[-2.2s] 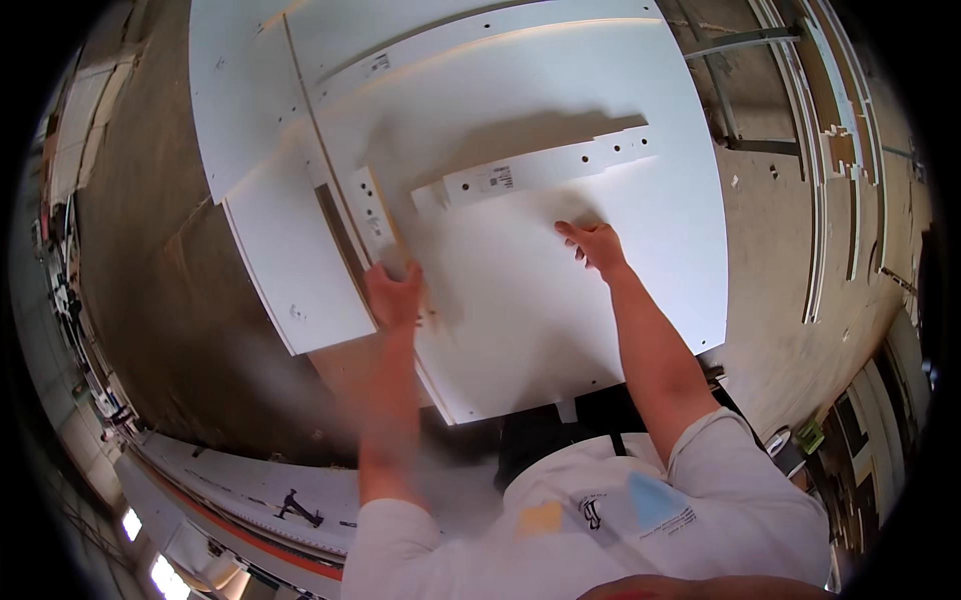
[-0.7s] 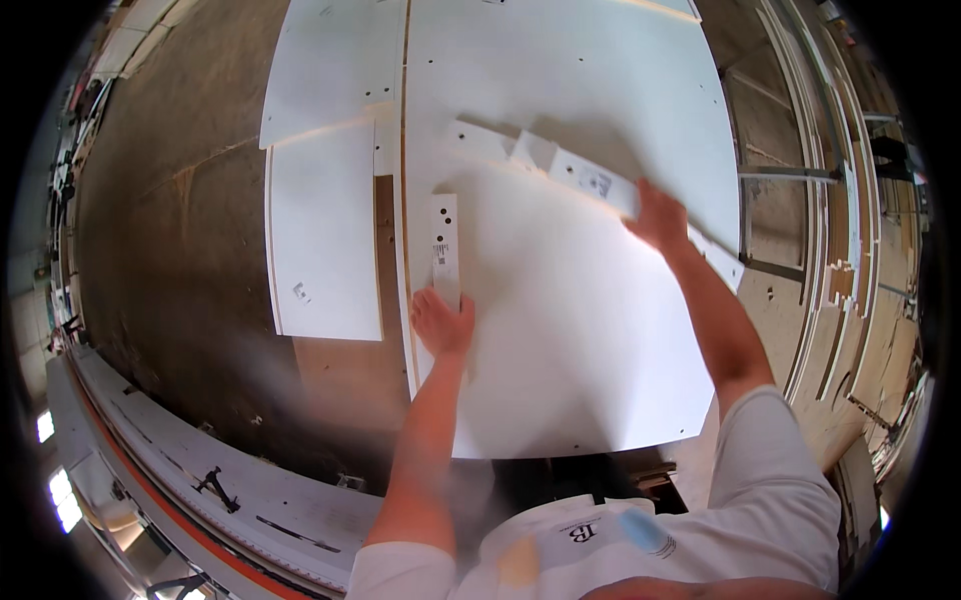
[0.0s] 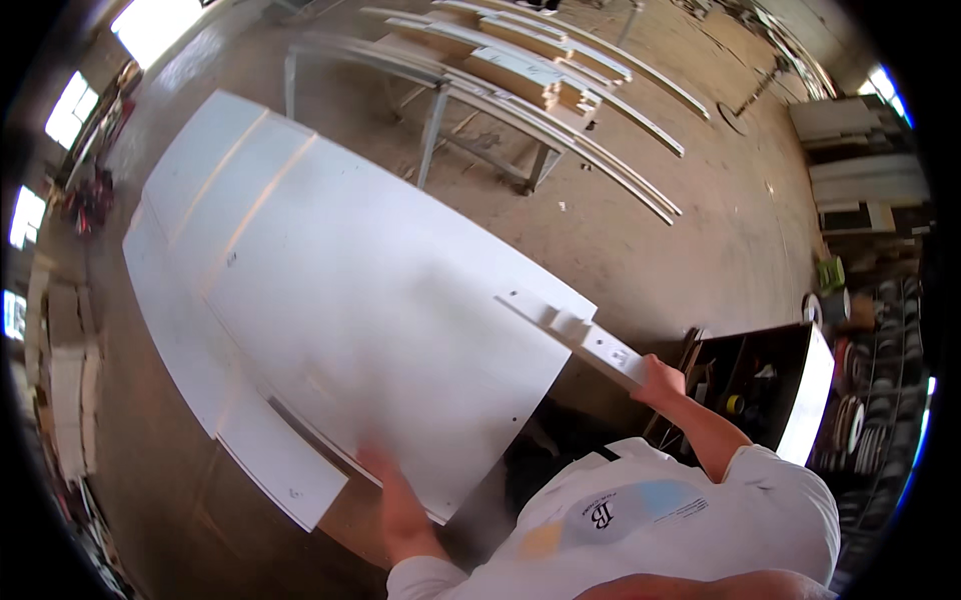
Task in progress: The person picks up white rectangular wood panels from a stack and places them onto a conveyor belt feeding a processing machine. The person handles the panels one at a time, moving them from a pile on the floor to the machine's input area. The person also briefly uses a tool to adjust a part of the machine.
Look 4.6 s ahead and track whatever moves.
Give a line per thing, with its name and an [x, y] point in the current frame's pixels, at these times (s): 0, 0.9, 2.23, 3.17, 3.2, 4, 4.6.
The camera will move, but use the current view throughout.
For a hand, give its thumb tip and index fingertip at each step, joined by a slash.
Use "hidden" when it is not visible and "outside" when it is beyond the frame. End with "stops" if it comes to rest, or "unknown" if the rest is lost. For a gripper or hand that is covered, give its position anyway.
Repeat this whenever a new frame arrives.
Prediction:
short white drilled strip: hidden [609, 276] [674, 117] [549, 68] [548, 66] [512, 67] [508, 74]
bundle of white wood strips: [608, 352] [751, 295] [746, 164] [707, 114] stops
left hand: [382, 429]/[369, 444] [604, 328]/[586, 325] [682, 162]/[675, 162] [567, 105]/[552, 108] [564, 101]/[550, 104] [528, 93]/[510, 97] [521, 101]/[496, 109]
right hand: [634, 394]/[647, 365] [755, 327]/[766, 318] [761, 185]/[763, 179] [722, 127]/[724, 122] [722, 125]/[724, 120] [722, 122]/[725, 116] [712, 120]/[717, 115]

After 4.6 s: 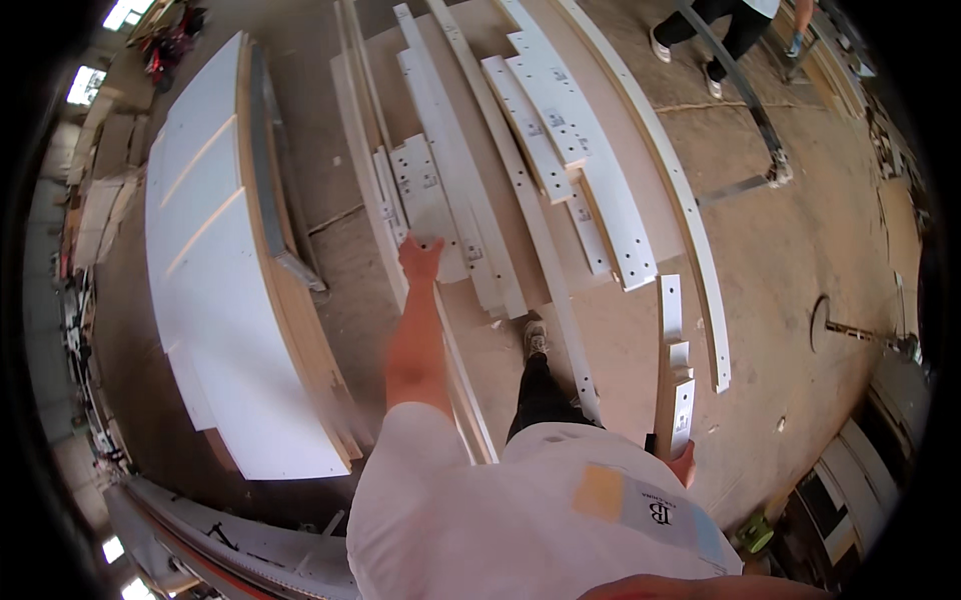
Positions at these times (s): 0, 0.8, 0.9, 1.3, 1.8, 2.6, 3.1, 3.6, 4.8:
bundle of white wood strips: [677, 412] [676, 341] [687, 327] [703, 293] [724, 308] [717, 415] [709, 445] [711, 436] [697, 355]
long white drilled strip: hidden hidden hidden [735, 234] [694, 278] [633, 218] [605, 171] [604, 167] [602, 180]
left hand: [440, 239]/[407, 232] [434, 276]/[432, 266] [543, 315]/[548, 302] [638, 393]/[643, 355] [592, 377]/[583, 375] [632, 292]/[597, 272] [623, 233]/[587, 227] [617, 234]/[583, 232] [651, 369]/[650, 345]
right hand: [656, 447]/[684, 439] [657, 394]/[690, 370] [660, 378]/[694, 356] [673, 321]/[691, 306] [683, 331]/[697, 323] [689, 429]/[708, 422] [680, 458]/[695, 455] [680, 452]/[698, 447] [677, 378]/[692, 370]

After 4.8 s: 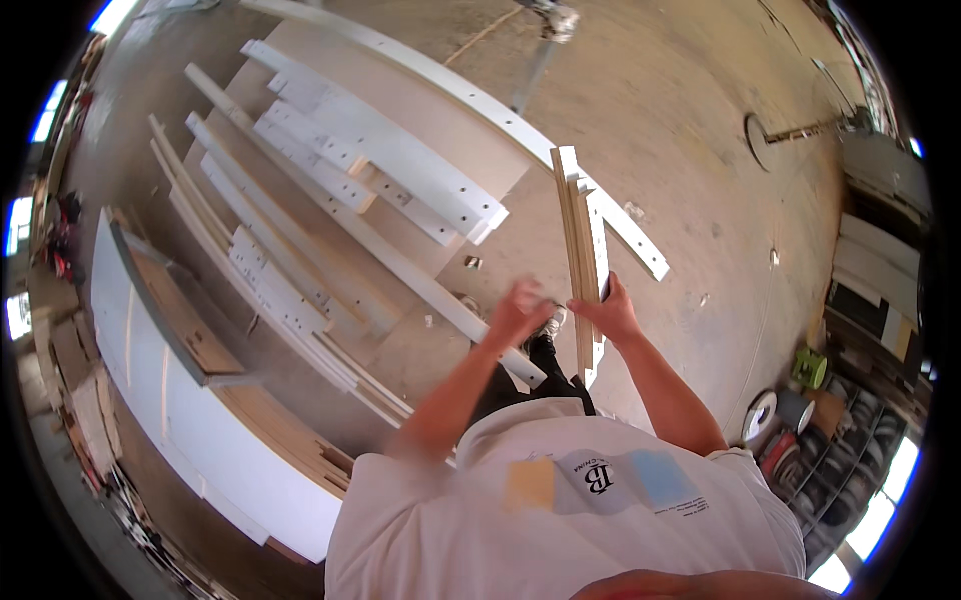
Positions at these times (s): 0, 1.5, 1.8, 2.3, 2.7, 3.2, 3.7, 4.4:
bundle of white wood strips: [589, 267] [554, 285] [538, 278] [430, 183] [328, 116] [325, 123] [325, 125] [320, 131]
medium white drilled strip: [571, 247] [309, 169] [314, 159] stops
left hand: [548, 306]/[535, 282] [336, 194]/[326, 196] [352, 182]/[324, 181] [377, 238]/[356, 226] [459, 386]/[444, 371] [465, 377]/[448, 364] [468, 382]/[453, 371] [481, 389]/[473, 382]
right hand: [574, 305]/[597, 283] [542, 313]/[571, 286] [530, 308]/[558, 276] [435, 210]/[450, 170] [328, 138]/[341, 103] [334, 151]/[349, 118] [335, 146]/[348, 118] [471, 314]/[465, 308]

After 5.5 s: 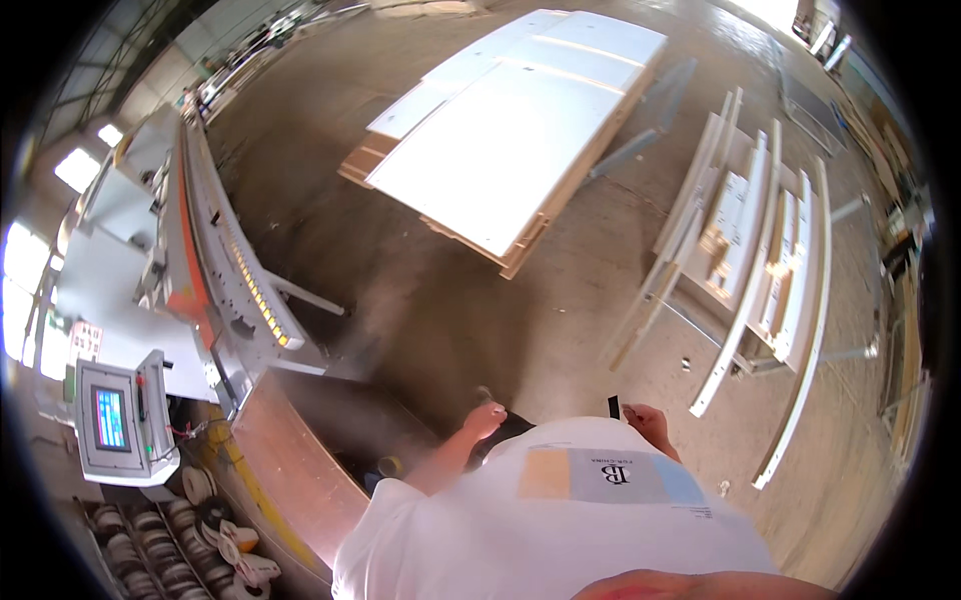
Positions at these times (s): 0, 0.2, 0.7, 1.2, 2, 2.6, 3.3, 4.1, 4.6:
long narrow white board: hidden hidden hidden [465, 55] [465, 55] [463, 55] [423, 80] [312, 121] [256, 167]
left hand: [504, 416]/[504, 415] [456, 410]/[456, 408] [409, 353]/[408, 352] [365, 264]/[366, 266] [452, 101]/[459, 95] [455, 94]/[466, 89] [411, 135]/[406, 123] [320, 207]/[314, 191] [260, 295]/[239, 282]
right hand: [628, 409]/[626, 410] [573, 364]/[575, 364] [513, 290]/[516, 307] [466, 189]/[476, 196] [463, 158]/[488, 155] [462, 158]/[486, 154] [464, 161]/[489, 157] [350, 172]/[333, 158] [326, 191]/[308, 185]

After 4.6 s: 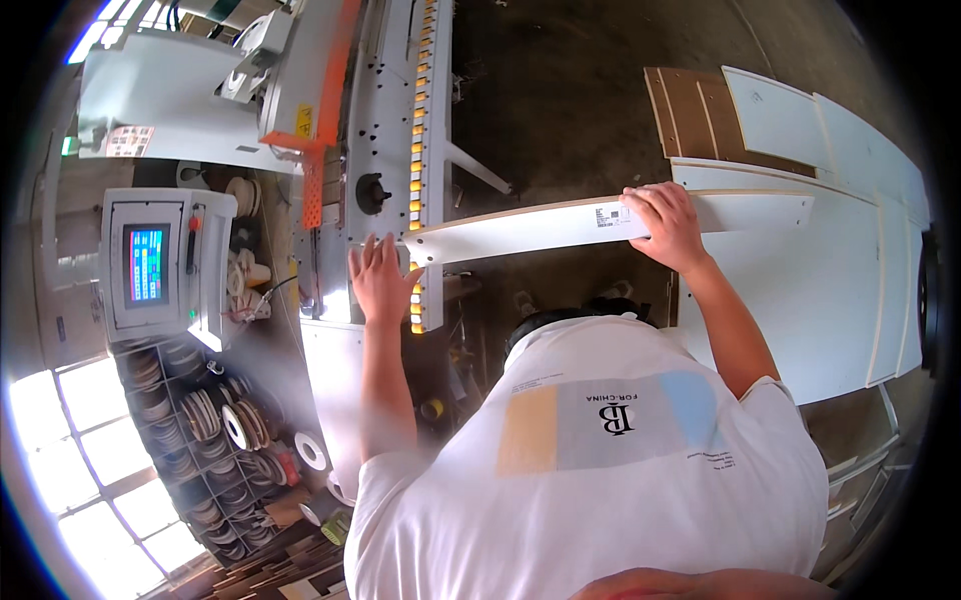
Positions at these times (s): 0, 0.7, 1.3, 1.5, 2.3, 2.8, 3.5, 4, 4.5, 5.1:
long narrow white board: [586, 222] [358, 312] [323, 311] [313, 320] [303, 270] [300, 247] [310, 231] hidden hidden hidden
left hand: [422, 266]/[399, 228] [401, 327]/[393, 309] [370, 343]/[352, 333] [364, 325]/[348, 312] [344, 240]/[339, 231] [347, 317]/[342, 309] [355, 252]/[350, 244] [523, 187]/[527, 182] [517, 141]/[520, 141] [636, 66]/[636, 71]
right hand: [637, 228]/[626, 199] [530, 256]/[503, 218] [549, 254]/[557, 231] [555, 282]/[560, 260] [596, 313]/[604, 298] [616, 328]/[627, 316] [613, 287]/[620, 284] [654, 264]/[656, 279] [669, 210]/[667, 227] [735, 189]/[742, 206]

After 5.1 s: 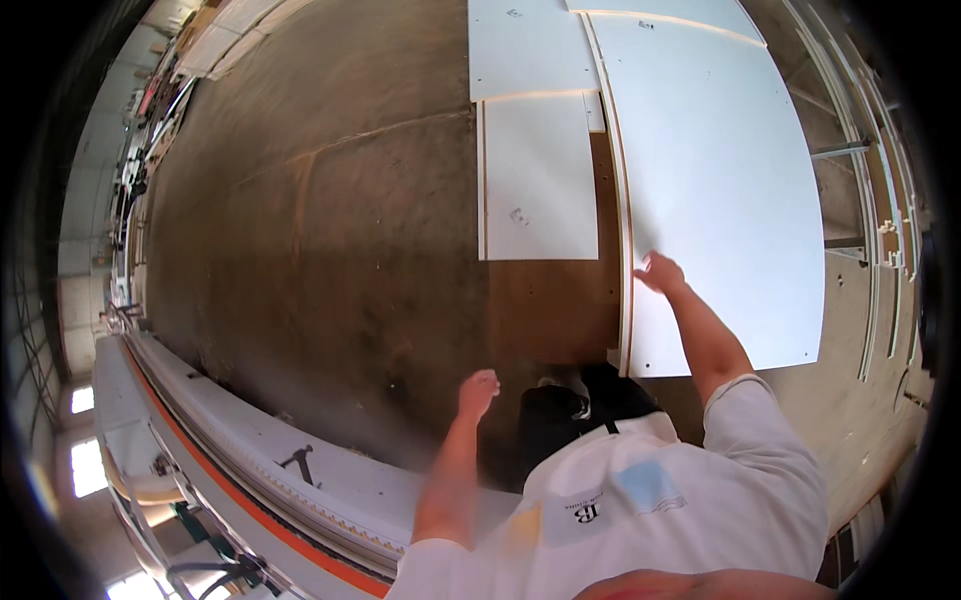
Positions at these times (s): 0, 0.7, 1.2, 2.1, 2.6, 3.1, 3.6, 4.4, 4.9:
wide white drilled panel: [524, 40] [532, 58] [522, 66] [507, 212] [524, 361] [587, 507] [655, 586] [676, 588] outside
left hand: [493, 375]/[496, 372] [476, 96]/[463, 93] [465, 126]/[463, 118] [475, 352]/[483, 345] [523, 480]/[531, 466] [622, 568]/[636, 561] [733, 577]/[730, 568] [772, 536]/[769, 544] [749, 557]/[749, 556]
right hand: [635, 273]/[649, 261] [630, 259]/[656, 239] [630, 260]/[657, 240] [600, 306]/[591, 325] [607, 285]/[608, 297] [610, 373]/[611, 377] [658, 534]/[662, 528] [663, 557]/[671, 546] [626, 558]/[636, 547]

